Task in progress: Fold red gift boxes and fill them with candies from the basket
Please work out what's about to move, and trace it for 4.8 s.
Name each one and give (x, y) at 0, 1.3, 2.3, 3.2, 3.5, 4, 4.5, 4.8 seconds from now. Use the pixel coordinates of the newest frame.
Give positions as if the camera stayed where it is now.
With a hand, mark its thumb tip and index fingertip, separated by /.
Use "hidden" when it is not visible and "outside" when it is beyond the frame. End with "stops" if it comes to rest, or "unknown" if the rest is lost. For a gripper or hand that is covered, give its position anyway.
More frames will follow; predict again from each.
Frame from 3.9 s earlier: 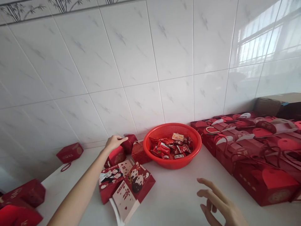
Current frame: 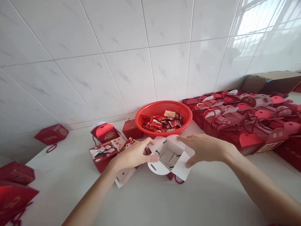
handful of red wrapped candies: hidden hidden (166, 108) (172, 105) (173, 104) stops
left hand: (161, 158)/(154, 148) (163, 124)/(167, 118) (168, 108)/(168, 108) (159, 121)/(162, 117) (161, 122)/(162, 119) (164, 106)/(164, 108) (165, 105)/(167, 104) (161, 121)/(166, 119)
right hand: (187, 167)/(177, 145) (166, 114)/(166, 114) (166, 111)/(167, 109) (171, 107)/(172, 103) (171, 107)/(172, 103) (172, 107)/(172, 104) (173, 104)/(174, 103) (173, 104)/(174, 103)

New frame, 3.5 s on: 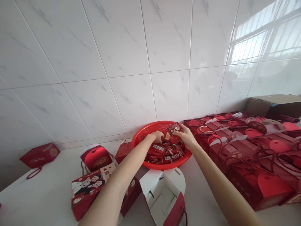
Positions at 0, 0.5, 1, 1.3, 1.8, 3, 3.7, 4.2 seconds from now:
left hand: (161, 145)/(163, 142) (165, 129)/(165, 131) (166, 128)/(168, 126) (161, 145)/(167, 142) (162, 147)/(169, 137) (167, 143)/(165, 142) (168, 146)/(171, 137) (166, 143)/(170, 139)
right hand: (172, 132)/(173, 127) (173, 132)/(173, 128) (174, 129)/(175, 126) (174, 129)/(175, 127) (174, 129)/(176, 127) (173, 129)/(175, 127) (176, 126)/(178, 125) (179, 124)/(182, 124)

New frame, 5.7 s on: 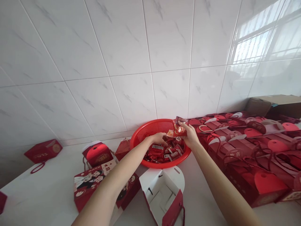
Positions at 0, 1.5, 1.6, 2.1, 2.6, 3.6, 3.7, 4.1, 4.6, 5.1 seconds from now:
red gift box with red cord handles: (164, 197) (164, 197) (164, 197) (167, 204) (167, 206) stops
handful of red wrapped candies: (179, 127) (175, 129) (172, 135) (165, 159) (162, 179) (159, 197) (159, 200) (159, 212) (159, 212) hidden
small dark red wrapped candy: hidden (156, 144) (158, 153) (159, 219) (159, 219) hidden hidden hidden hidden hidden
left hand: (168, 146)/(170, 140) (158, 148)/(161, 146) (157, 161)/(160, 158) (150, 181)/(157, 175) (144, 200)/(155, 178) (144, 203)/(154, 177) (144, 203)/(155, 176) (144, 205)/(153, 182) (145, 208)/(154, 178) outside/(155, 210)
right hand: (178, 123)/(180, 123) (173, 124)/(172, 125) (170, 131)/(168, 130) (165, 160)/(161, 158) (163, 187)/(155, 173) (161, 185)/(153, 184) (162, 198)/(155, 192) (160, 196)/(152, 193) (178, 217)/(156, 183) (173, 185)/(167, 175)

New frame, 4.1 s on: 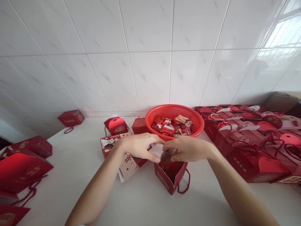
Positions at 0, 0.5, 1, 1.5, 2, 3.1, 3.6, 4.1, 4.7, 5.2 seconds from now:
red gift box with red cord handles: (171, 171) (172, 170) (173, 171) (173, 172) (172, 172) (162, 170) (162, 170) (162, 168) (169, 161) (170, 157)
left hand: (160, 161)/(165, 149) (161, 163)/(167, 147) (166, 178)/(168, 166) (169, 168)/(162, 162) (169, 171)/(176, 164) (163, 172)/(155, 161) (163, 172)/(156, 160) (164, 166)/(164, 155) (168, 136)/(171, 127) (171, 145)/(179, 130)
right hand: (172, 158)/(165, 156) (187, 172)/(169, 150) (182, 154)/(177, 146) (178, 166)/(176, 161) (183, 171)/(184, 169) (182, 178)/(178, 174) (176, 162)/(174, 158) (172, 153)/(169, 151) (171, 142)/(173, 144) (165, 140)/(165, 136)

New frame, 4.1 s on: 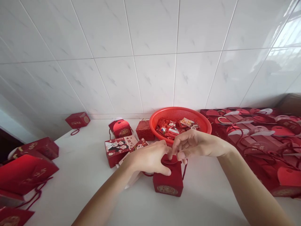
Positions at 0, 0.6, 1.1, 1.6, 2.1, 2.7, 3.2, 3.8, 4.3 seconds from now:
red gift box with red cord handles: (168, 176) (178, 169) (177, 162) (176, 159) (177, 163) (176, 163) (176, 163) (175, 164) (178, 170)
left hand: (171, 173)/(170, 161) (175, 141)/(178, 131) (179, 151)/(187, 135) (175, 148)/(184, 136) (174, 166)/(165, 159) (173, 168)/(168, 157) (173, 162)/(167, 158) (172, 163)/(168, 155) (170, 169)/(166, 160)
right hand: (179, 160)/(176, 157) (179, 148)/(180, 150) (171, 145)/(172, 141) (179, 147)/(173, 144) (179, 148)/(178, 147) (178, 150)/(175, 151) (179, 151)/(174, 151) (175, 154)/(168, 149) (175, 150)/(171, 146)

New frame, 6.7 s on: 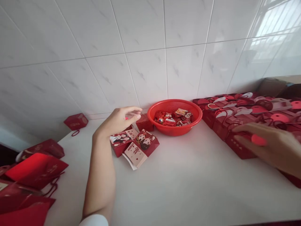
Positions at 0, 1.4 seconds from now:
left hand: (142, 116)/(142, 113) (167, 133)/(169, 134)
right hand: (238, 136)/(235, 133) (191, 130)/(187, 130)

